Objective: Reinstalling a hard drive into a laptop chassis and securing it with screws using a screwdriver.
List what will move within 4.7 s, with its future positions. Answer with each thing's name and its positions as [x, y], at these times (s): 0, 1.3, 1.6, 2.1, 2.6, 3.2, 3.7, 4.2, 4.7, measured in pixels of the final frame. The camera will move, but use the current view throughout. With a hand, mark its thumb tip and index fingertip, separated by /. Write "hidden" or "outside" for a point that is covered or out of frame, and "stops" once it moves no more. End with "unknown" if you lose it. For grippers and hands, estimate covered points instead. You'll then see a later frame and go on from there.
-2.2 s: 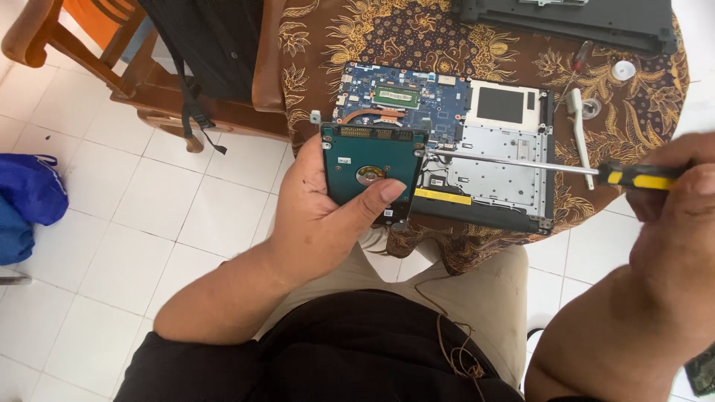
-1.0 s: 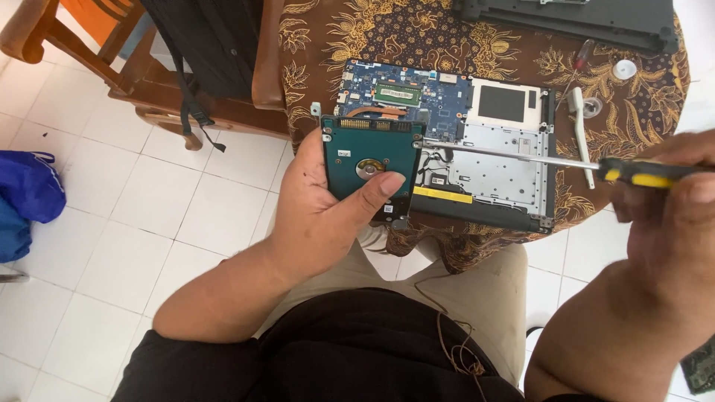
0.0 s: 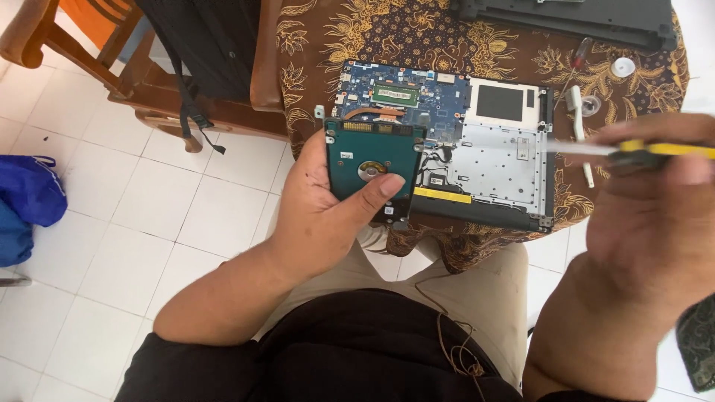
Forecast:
hard drive in metal caddy: [373, 170] [446, 201] [436, 216] [355, 197] [379, 161] [378, 180] [373, 178] [374, 185] [381, 182]
black and yellow screwdriver: [620, 152] hidden hidden [436, 204] [682, 64] [651, 45] stops
left hand: [391, 179]/[376, 131] [406, 242]/[392, 214] [400, 257]/[393, 203] [328, 219]/[324, 129] [363, 123]/[395, 113] [383, 141]/[389, 128] [376, 139]/[388, 127] [379, 147]/[392, 133] [383, 154]/[391, 128]
right hand: [690, 163]/[661, 133] [487, 195]/[474, 168] [478, 199]/[470, 180] [399, 214]/[405, 200] [665, 69]/[650, 69] [633, 62]/[628, 67] [623, 55]/[650, 51] [624, 58]/[643, 59] [626, 60]/[631, 63]

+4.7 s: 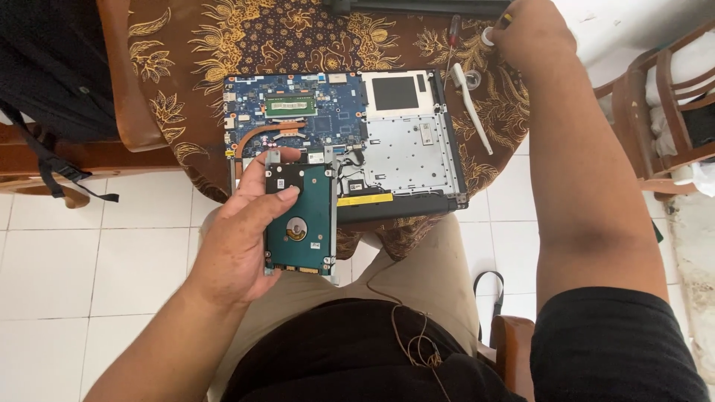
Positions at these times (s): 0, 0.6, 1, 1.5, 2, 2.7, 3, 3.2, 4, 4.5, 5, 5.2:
hard drive in metal caddy: [299, 217] [299, 215] [299, 211] [322, 223] [333, 240] [327, 238] [321, 227] [322, 229] [320, 228] [309, 223] stops
black and yellow screwdriver: [505, 19] [501, 16] [524, 4] [393, 212] [389, 224] [434, 249] [460, 252] [452, 245] [449, 235] [460, 181] [494, 161] [506, 158]
small silver screw: hidden hidden hidden hidden [352, 214] hidden hidden hidden [328, 208] [327, 197] [364, 179] [371, 171]
left hand: [291, 189]/[294, 155] [292, 185]/[296, 154] [295, 190]/[290, 151] [318, 193]/[339, 182] [343, 216]/[354, 206] [335, 208]/[340, 204] [324, 198]/[330, 194] [323, 201]/[328, 197] [322, 205]/[326, 200] [313, 202]/[324, 194] [305, 201]/[291, 182] [306, 206]/[279, 167]
right hand: [494, 35]/[498, 37] [493, 30]/[497, 29] [514, 9]/[515, 22] [388, 196]/[369, 199] [361, 212]/[358, 210] [407, 237]/[389, 220] [488, 318]/[513, 262] [503, 294]/[525, 249] [502, 274]/[519, 232] [514, 189]/[487, 165] [546, 165]/[522, 146] [557, 158]/[529, 142]

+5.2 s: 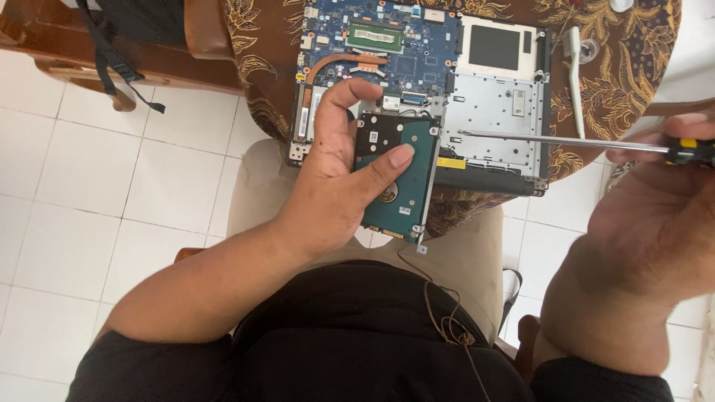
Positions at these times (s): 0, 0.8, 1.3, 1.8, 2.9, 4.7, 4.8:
hard drive in metal caddy: [395, 174] [397, 181] [394, 179] [399, 183] [364, 160] stops
black and yellow screwdriver: [642, 147] [627, 150] [620, 159] [625, 157] [599, 118] [600, 128] [599, 119]
small silver screw: [460, 132] [451, 144] [446, 138] [450, 150] [420, 122] stops
left hand: [402, 150]/[378, 100] [406, 157]/[381, 91] [403, 155]/[379, 88] [408, 162]/[382, 88] [377, 143]/[323, 62] [382, 151]/[325, 71] [382, 149]/[323, 68]
right hand: outside/[680, 134] outside/[667, 138] [709, 187]/[655, 148] [708, 176]/[659, 144] [686, 124]/[661, 103] [703, 123]/[669, 103] [698, 126]/[653, 98]

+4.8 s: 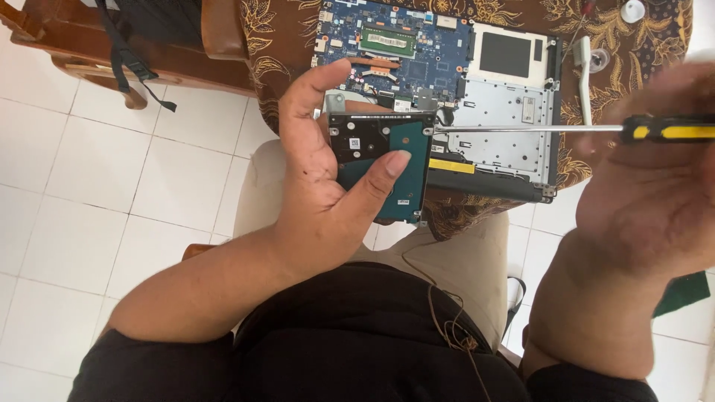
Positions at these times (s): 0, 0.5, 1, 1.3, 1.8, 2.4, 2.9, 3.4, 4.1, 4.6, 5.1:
hard drive in metal caddy: [382, 165] [383, 166] [438, 203] [458, 203] [470, 210] [450, 186] [417, 193] [478, 162] [453, 171] [399, 258] [402, 174]
black and yellow screwdriver: [612, 128] [614, 124] [525, 208] [531, 217] [528, 200] [494, 183] [492, 231] [615, 202] [569, 217] [564, 197] outside
left hand: [397, 152]/[343, 71] [400, 155]/[345, 73] [437, 228]/[429, 178] [428, 225]/[434, 188] [435, 274]/[448, 215] [420, 209]/[428, 178] [427, 197]/[429, 195] [410, 208]/[404, 162] [410, 193]/[404, 180] [421, 246]/[439, 230] [400, 146]/[405, 125]
right hand: [713, 137]/[667, 108] [710, 127]/[672, 108] [458, 242]/[481, 181] [461, 213]/[472, 200] [477, 207]/[466, 186] [447, 186]/[464, 156] [451, 207]/[445, 198] [542, 167]/[571, 167] [512, 174]/[516, 175] [433, 271]/[432, 271] unknown

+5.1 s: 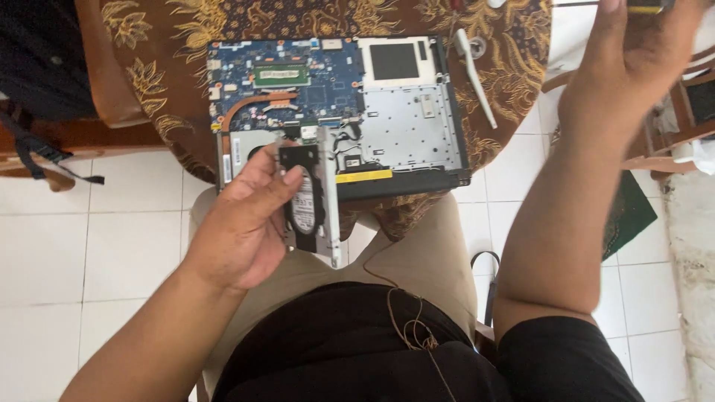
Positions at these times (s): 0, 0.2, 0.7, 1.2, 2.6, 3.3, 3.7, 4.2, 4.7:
hard drive in metal caddy: [309, 199] [304, 192] [302, 183] [301, 175] [269, 167] [272, 170] [268, 179] [287, 178] [294, 178]
black and yellow screwdriver: [580, 44] [618, 7] [554, 11] [546, 11] [445, 125] [437, 137] [487, 158] [454, 190] [434, 190]
small silver screw: hidden hidden hidden hidden [297, 159] [292, 165] [297, 187] [314, 200] [312, 204]
left hand: [297, 174]/[300, 152] [285, 169]/[288, 146] [276, 170]/[284, 139] [281, 175]/[266, 121] [283, 182]/[285, 163] [282, 179]/[286, 167] [295, 196]/[292, 186] [312, 205]/[305, 199] [315, 206]/[310, 199]

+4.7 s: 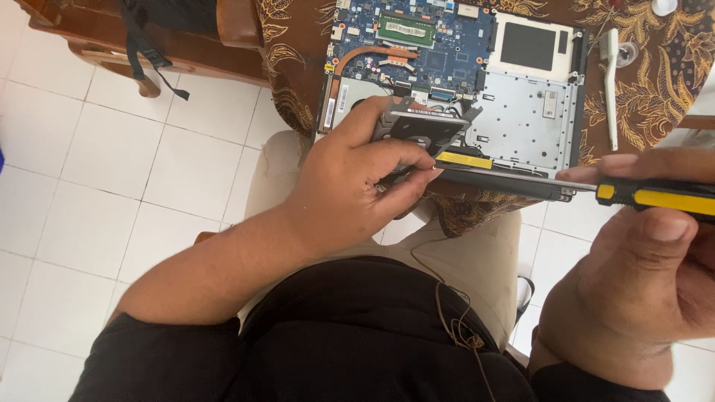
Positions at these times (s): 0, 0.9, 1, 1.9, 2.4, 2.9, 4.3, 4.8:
hard drive in metal caddy: [420, 136] [424, 140] [421, 140] [402, 163] [395, 182] [390, 207] [385, 186] [367, 167]
black and yellow screwdriver: [594, 190] [576, 182] [578, 169] [654, 132] [654, 152] [633, 163] [615, 170] [596, 146]
small silver screw: [436, 168] [436, 171] [435, 169] [477, 136] [471, 149] [435, 169] [428, 166] [409, 145]
left hand: [431, 171]/[429, 162] [431, 174]/[426, 169] [432, 174]/[426, 168] [397, 127]/[396, 81] [393, 145]/[395, 128] [397, 172]/[391, 148] [413, 176]/[405, 154] [392, 160]/[387, 152]
right hand: [682, 216]/[619, 177] [641, 195]/[589, 170] [646, 176]/[594, 157] outside outside outside/[693, 143] [706, 157]/[656, 154] [692, 151]/[660, 129]

